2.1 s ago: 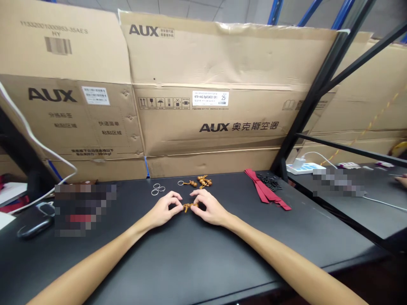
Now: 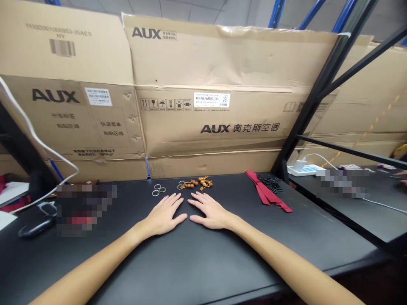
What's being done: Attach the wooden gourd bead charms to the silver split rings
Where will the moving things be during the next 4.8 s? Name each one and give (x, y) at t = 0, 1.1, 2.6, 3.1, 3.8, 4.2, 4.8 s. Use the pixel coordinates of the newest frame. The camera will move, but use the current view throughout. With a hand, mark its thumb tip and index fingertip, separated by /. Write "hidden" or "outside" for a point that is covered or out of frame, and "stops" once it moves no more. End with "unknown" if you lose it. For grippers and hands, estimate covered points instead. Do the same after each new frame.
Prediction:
wooden gourd bead charm: (204, 184) (204, 184) (198, 195) (187, 205) (192, 209) stops
silver split ring: (162, 190) (166, 190) (183, 203) (181, 205) stops
left hand: (186, 216)/(185, 200) (176, 203)/(172, 195) (181, 210)/(187, 207) (179, 208)/(181, 211) (179, 207)/(182, 211) (181, 209)/(180, 214) (181, 208)/(180, 215)
right hand: (191, 219)/(187, 201) (193, 216)/(190, 199) (203, 204)/(193, 199) (197, 207)/(192, 206) (197, 209)/(187, 204) (193, 213)/(191, 212) (192, 213)/(192, 213)

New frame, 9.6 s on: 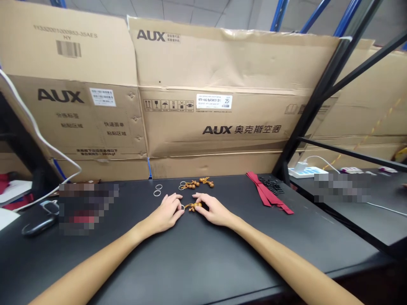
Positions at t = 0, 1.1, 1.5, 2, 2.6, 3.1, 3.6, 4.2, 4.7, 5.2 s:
wooden gourd bead charm: (194, 206) (194, 211) (194, 211) (191, 212) (192, 209) (196, 213) (197, 205) (192, 189) stops
silver split ring: (182, 208) (185, 210) (186, 210) (186, 212) (187, 211) (184, 208) (187, 208) (181, 190) stops
left hand: (182, 210)/(180, 213) (184, 211)/(185, 215) (184, 212)/(186, 216) (185, 213)/(186, 216) (185, 213)/(185, 217) (183, 210)/(183, 214) (183, 210)/(182, 210) (186, 212)/(185, 196) (186, 215)/(183, 199) unknown
right hand: (197, 207)/(196, 207) (198, 212)/(198, 211) (192, 212)/(192, 212) (192, 213)/(191, 215) (195, 207)/(196, 210) (193, 222)/(194, 212) (200, 208)/(200, 207) (197, 204)/(199, 203) (196, 212)/(194, 197) unknown

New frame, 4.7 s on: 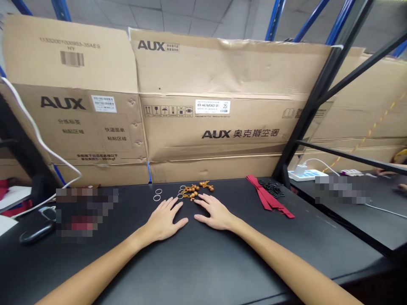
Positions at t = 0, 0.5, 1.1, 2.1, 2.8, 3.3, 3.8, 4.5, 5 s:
wooden gourd bead charm: (210, 187) (210, 187) (210, 187) (210, 187) (201, 206) (197, 212) (192, 213) (193, 212) (196, 206)
silver split ring: (157, 197) (157, 197) (157, 197) (157, 197) (185, 210) stops

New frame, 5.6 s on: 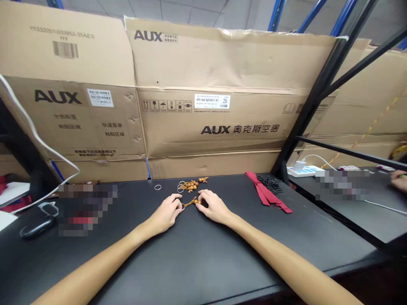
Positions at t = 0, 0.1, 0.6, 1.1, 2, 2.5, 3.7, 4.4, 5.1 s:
wooden gourd bead charm: (194, 201) (194, 203) (193, 205) (194, 201) (190, 204) (190, 204) (194, 190) stops
silver split ring: (182, 206) (182, 207) (182, 208) (184, 210) (185, 209) (182, 209) (186, 192) stops
left hand: (180, 208)/(181, 213) (182, 210)/(180, 213) (182, 210)/(180, 212) (184, 211)/(183, 216) (185, 211)/(185, 217) (185, 211)/(177, 220) (180, 205)/(173, 194) stops
right hand: (198, 205)/(199, 204) (197, 207)/(198, 206) (195, 209)/(198, 208) (197, 204)/(199, 205) (195, 205)/(197, 208) (195, 206)/(196, 208) (199, 200)/(204, 188) (199, 204)/(203, 189) (200, 191)/(201, 180)

